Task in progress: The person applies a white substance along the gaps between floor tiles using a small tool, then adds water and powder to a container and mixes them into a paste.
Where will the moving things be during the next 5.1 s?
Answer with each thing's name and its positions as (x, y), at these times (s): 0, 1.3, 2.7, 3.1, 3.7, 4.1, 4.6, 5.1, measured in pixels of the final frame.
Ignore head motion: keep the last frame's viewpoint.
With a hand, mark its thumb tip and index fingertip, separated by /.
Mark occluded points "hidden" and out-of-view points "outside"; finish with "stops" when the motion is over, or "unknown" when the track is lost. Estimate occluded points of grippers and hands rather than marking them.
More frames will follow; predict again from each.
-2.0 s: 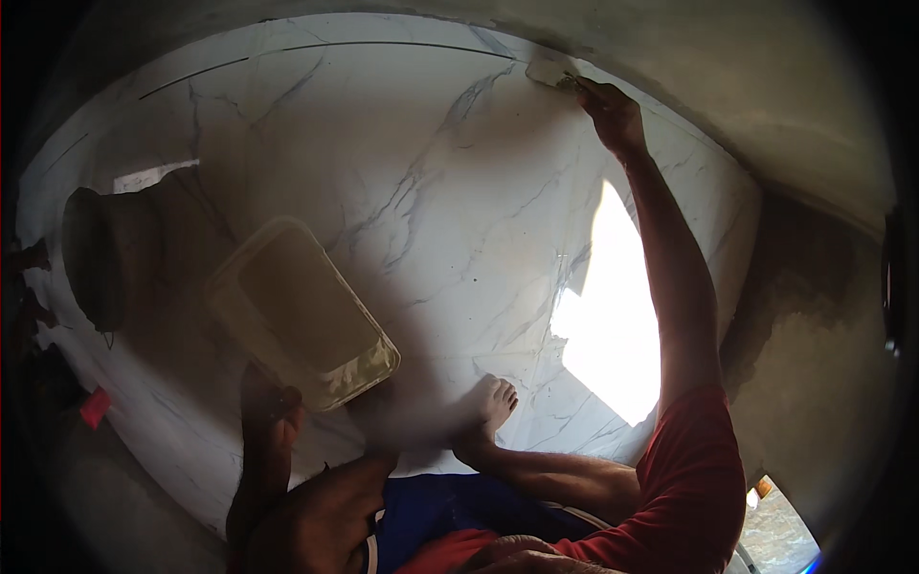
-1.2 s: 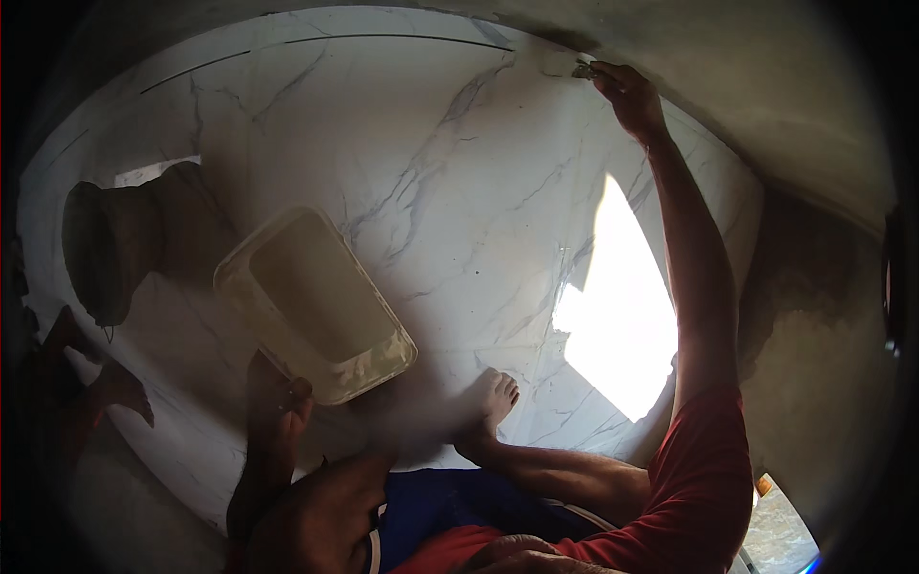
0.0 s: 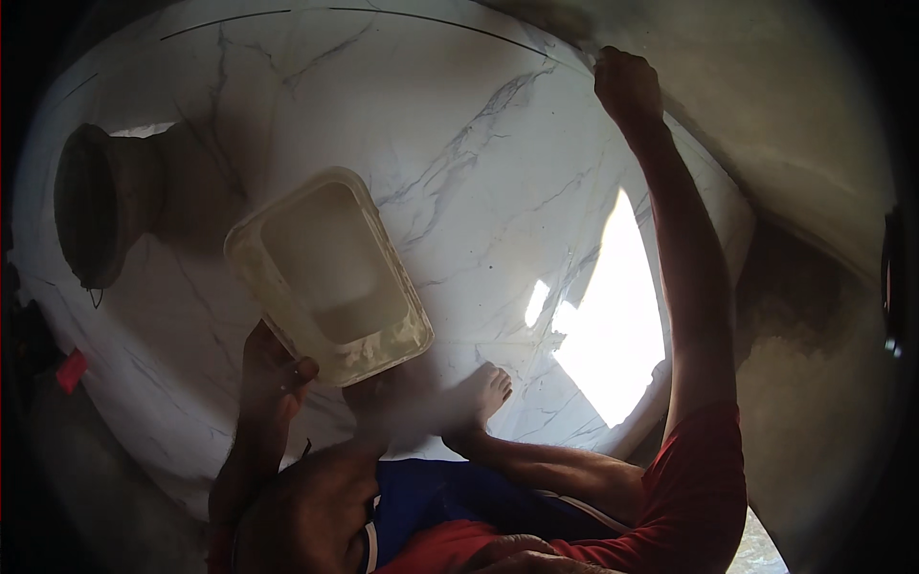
white rectangular plastic container: (327, 277) (335, 278) (425, 95) (405, 99) (413, 95) (385, 84) (375, 75) (454, 24)
small putty knife: (590, 60) (590, 82) (596, 305) (589, 304) (601, 309) stops
left hand: (311, 369)/(299, 296) (319, 365)/(305, 290) (413, 157)/(398, 113) (403, 164)/(392, 121) (406, 166)/(404, 125) (387, 161)/(382, 116) (384, 140)/(370, 106) (474, 78)/(451, 52)
right hand: (602, 64)/(602, 62) (604, 122)/(603, 111) (603, 342)/(606, 329) (599, 341)/(608, 325) (607, 346)/(617, 330) stops

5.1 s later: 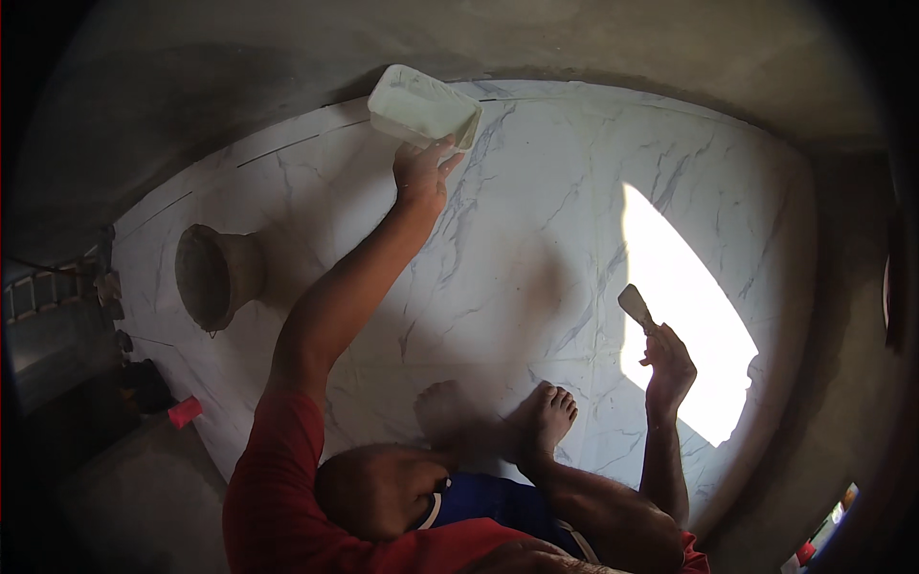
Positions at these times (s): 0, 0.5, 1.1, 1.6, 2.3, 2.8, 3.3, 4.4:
white rectangular plastic container: (425, 109) (441, 103) (438, 103) (388, 114) (319, 144) (224, 157) (213, 195) (197, 232)
small putty knife: (636, 307) (644, 309) (641, 307) (633, 297) (553, 164) (549, 104) (506, 98) (348, 110)
left hand: (452, 140)/(435, 128) (479, 126)/(451, 117) (480, 124)/(446, 117) (427, 128)/(398, 127) (327, 163)/(332, 161) (220, 193)/(232, 183) (203, 228)/(217, 219) (189, 265)/(209, 255)
right hand: (654, 342)/(663, 325) (661, 344)/(668, 328) (659, 339)/(666, 324) (651, 328)/(658, 313) (586, 156)/(595, 142) (553, 92)/(557, 87) (516, 96)/(522, 89) (349, 114)/(351, 102)

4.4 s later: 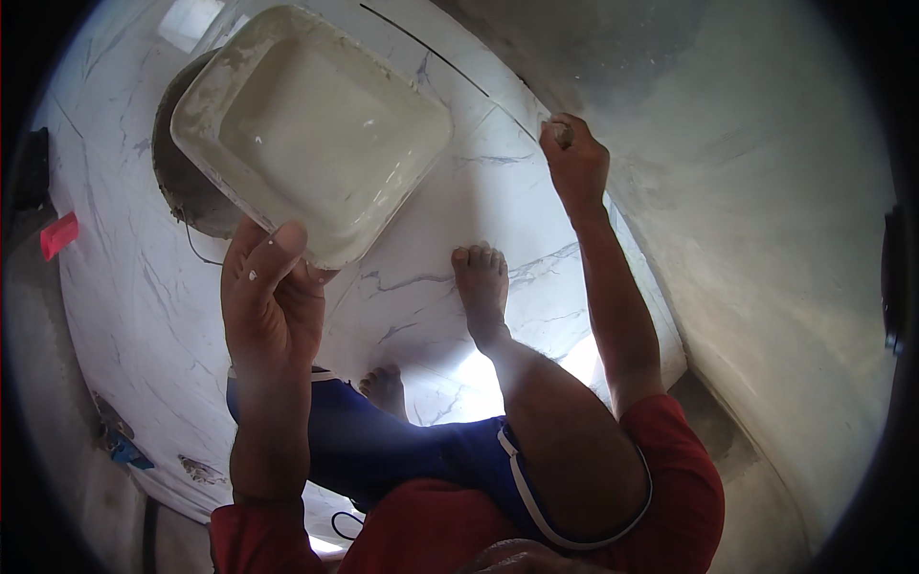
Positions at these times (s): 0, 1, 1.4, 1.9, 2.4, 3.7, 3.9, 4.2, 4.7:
white rectangular plastic container: (310, 136) (331, 136) (330, 131) (329, 137) (326, 135) (317, 131) (321, 130) (340, 129) (328, 133)
small putty knife: (550, 125) (612, 221) (529, 128) (619, 250) (571, 187) (544, 168) (543, 160) (629, 261) (602, 204)
left hand: (287, 227)/(293, 175) (295, 230)/(294, 182) (299, 222)/(298, 178) (295, 228)/(292, 182) (285, 227)/(279, 184) (296, 228)/(288, 179) (296, 218)/(293, 172) (312, 215)/(301, 167) (302, 223)/(293, 178)
right hand: (547, 130)/(559, 123) (614, 228)/(621, 227) (528, 135)/(538, 129) (629, 248)/(633, 248) (584, 184)/(589, 186) (543, 197)/(544, 182) (548, 196)/(555, 177) (628, 271)/(642, 265) (602, 214)/(611, 211)

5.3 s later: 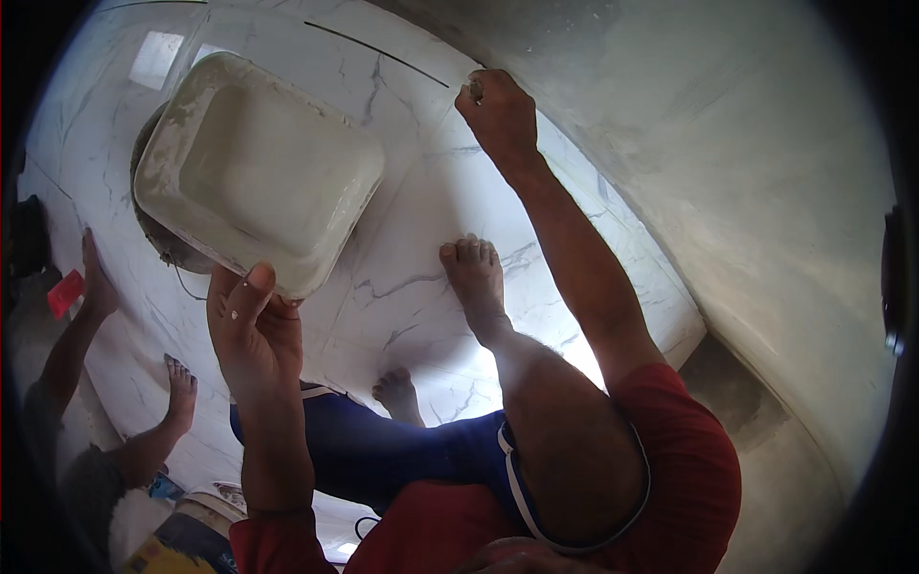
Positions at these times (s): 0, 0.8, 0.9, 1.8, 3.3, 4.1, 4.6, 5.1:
white rectangular plastic container: (258, 175) (278, 165) (276, 166) (276, 165) (286, 165) (280, 161) (270, 165) (331, 146)
small putty knife: (472, 89) (480, 109) (475, 105) (474, 106) (484, 108) (466, 94) (513, 166) (539, 165)
left hand: (255, 268)/(251, 219) (279, 255)/(269, 205) (278, 256)/(269, 205) (281, 260)/(267, 205) (284, 260)/(275, 210) (276, 253)/(263, 211) (266, 249)/(253, 207) (318, 234)/(303, 181)
right hand: (470, 92)/(477, 84) (502, 145)/(495, 128) (499, 143)/(492, 126) (488, 140)/(482, 121) (495, 141)/(491, 123) (479, 126)/(467, 107) (517, 201)/(525, 181) (563, 178)/(558, 180)

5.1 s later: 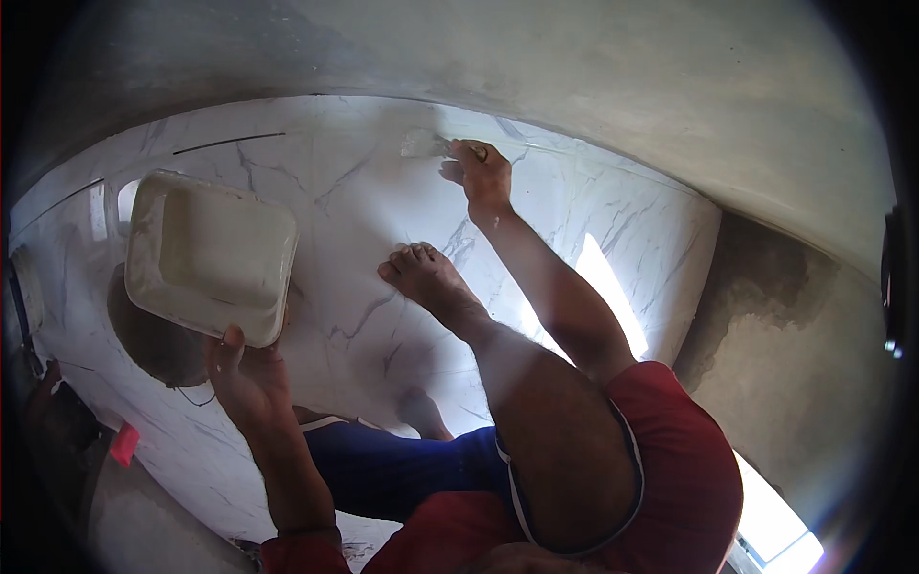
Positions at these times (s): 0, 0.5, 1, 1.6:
small putty knife: (429, 145) (494, 144) (471, 133) (418, 132)
left hand: (227, 329)/(214, 289) (231, 311)/(216, 274) stops
right hand: (457, 144)/(458, 147) (514, 147)/(518, 144) (478, 144)/(486, 131) (443, 125)/(449, 132)

